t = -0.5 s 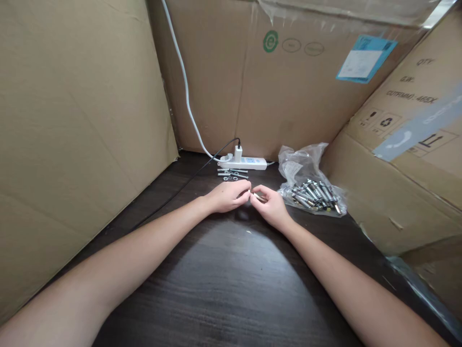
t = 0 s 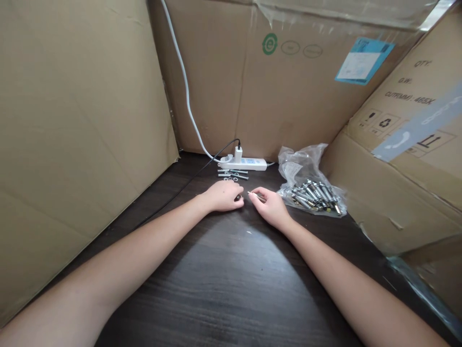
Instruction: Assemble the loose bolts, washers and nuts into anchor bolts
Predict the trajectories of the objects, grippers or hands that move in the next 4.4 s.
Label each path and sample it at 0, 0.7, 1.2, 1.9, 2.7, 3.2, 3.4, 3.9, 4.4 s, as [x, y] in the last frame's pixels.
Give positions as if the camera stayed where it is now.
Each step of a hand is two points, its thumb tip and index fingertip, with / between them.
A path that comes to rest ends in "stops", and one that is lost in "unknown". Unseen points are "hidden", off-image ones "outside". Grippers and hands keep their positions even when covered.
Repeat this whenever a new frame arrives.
threaded metal bolt: [253, 195] hidden hidden [253, 194] [251, 193] [250, 193] [250, 193] [251, 188] [239, 183]
metal anchor sleeve: [258, 197] hidden hidden [259, 197] [252, 192] [246, 190] [244, 190] [231, 183] [224, 181]
left hand: [241, 200]/[235, 199] [248, 198]/[252, 194] [249, 198]/[248, 196] [229, 167]/[231, 177] [248, 199]/[252, 194] [246, 196]/[247, 195] [240, 192]/[240, 190] [224, 186]/[223, 185] [217, 182]/[216, 183]
right hand: [250, 195]/[249, 198] [250, 194]/[246, 192] [250, 195]/[247, 199] [252, 194]/[252, 201] [252, 195]/[247, 196] [251, 195]/[248, 199] [253, 194]/[252, 200] [255, 193]/[252, 196] [247, 185]/[243, 184]

